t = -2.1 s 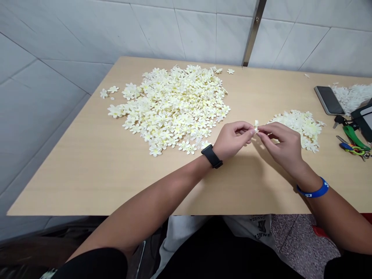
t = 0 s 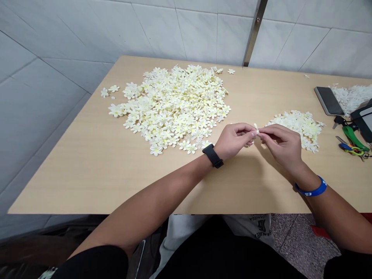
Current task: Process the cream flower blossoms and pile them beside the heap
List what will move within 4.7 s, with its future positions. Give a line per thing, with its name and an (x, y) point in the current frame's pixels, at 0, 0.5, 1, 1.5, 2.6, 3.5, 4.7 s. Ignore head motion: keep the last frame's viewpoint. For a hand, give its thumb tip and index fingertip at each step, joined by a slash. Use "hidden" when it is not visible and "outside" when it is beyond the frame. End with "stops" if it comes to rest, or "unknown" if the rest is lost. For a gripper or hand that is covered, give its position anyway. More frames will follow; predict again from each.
left hand: (261, 133)/(257, 135) (260, 135)/(258, 137) (256, 132)/(254, 135) (257, 134)/(255, 137) (262, 134)/(258, 135) (263, 133)/(259, 135) (254, 131)/(251, 133)
right hand: (260, 134)/(256, 134) (259, 134)/(257, 135) (276, 123)/(273, 124) (266, 130)/(262, 134) (259, 135)/(255, 136) (260, 135)/(256, 134) (290, 121)/(289, 111)

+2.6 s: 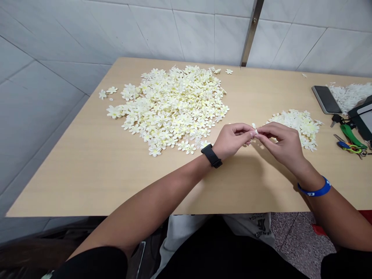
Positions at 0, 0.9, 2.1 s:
left hand: (260, 133)/(256, 134) (260, 132)/(257, 134) (252, 130)/(249, 132)
right hand: (257, 134)/(253, 135) (258, 134)/(254, 133) (288, 119)/(287, 110)

